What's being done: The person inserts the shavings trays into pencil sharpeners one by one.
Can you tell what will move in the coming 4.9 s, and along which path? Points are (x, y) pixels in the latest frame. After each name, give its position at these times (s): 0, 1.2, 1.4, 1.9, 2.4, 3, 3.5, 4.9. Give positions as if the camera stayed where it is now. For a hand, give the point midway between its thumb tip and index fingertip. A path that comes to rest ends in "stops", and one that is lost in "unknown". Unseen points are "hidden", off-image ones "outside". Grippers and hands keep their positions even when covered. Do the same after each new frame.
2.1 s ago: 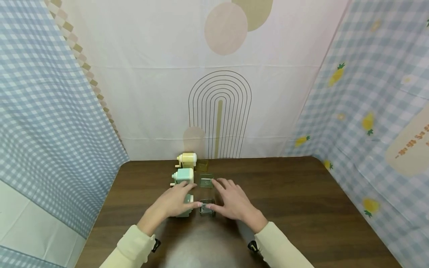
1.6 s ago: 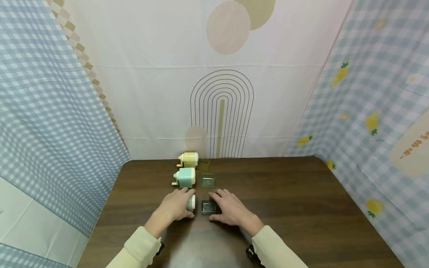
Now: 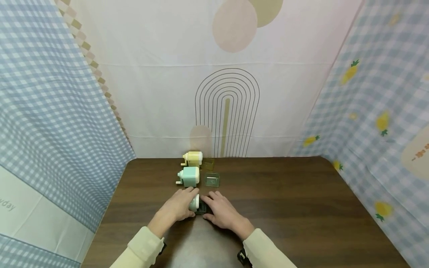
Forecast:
left hand: (199, 202) (199, 205) (198, 205) (199, 205) (200, 204) (203, 202) (205, 199) (202, 178)
right hand: (202, 205) (195, 202) (196, 202) (198, 202) (208, 204) (227, 205) (229, 203) (227, 186)

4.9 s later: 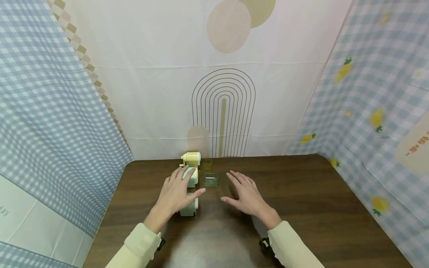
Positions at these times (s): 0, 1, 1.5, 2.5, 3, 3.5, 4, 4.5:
green transparent shavings tray: (211, 179) (211, 179) (211, 179) (208, 180) (203, 180) (202, 180) stops
left hand: (201, 178) (204, 169) (201, 173) stops
right hand: (226, 185) (215, 173) (214, 177) (209, 179) (204, 179) (201, 178) (200, 176) (198, 175)

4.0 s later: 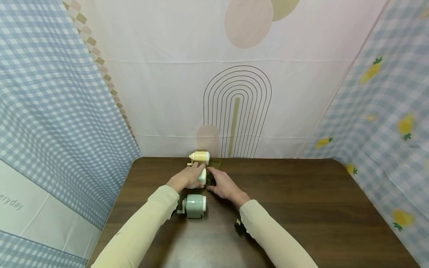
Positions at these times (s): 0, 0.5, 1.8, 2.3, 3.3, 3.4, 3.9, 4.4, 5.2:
left hand: (207, 176) (207, 176) (206, 177) (209, 175) (212, 165) (213, 163) (215, 159) (212, 155) (210, 157)

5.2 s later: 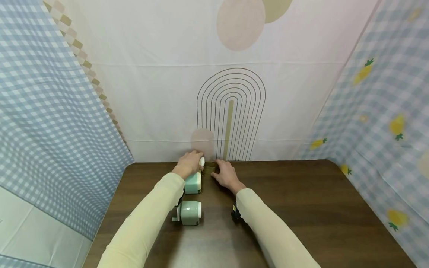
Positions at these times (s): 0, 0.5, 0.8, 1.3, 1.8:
right hand: (214, 166) (211, 167) (210, 168) (207, 167) (205, 167)

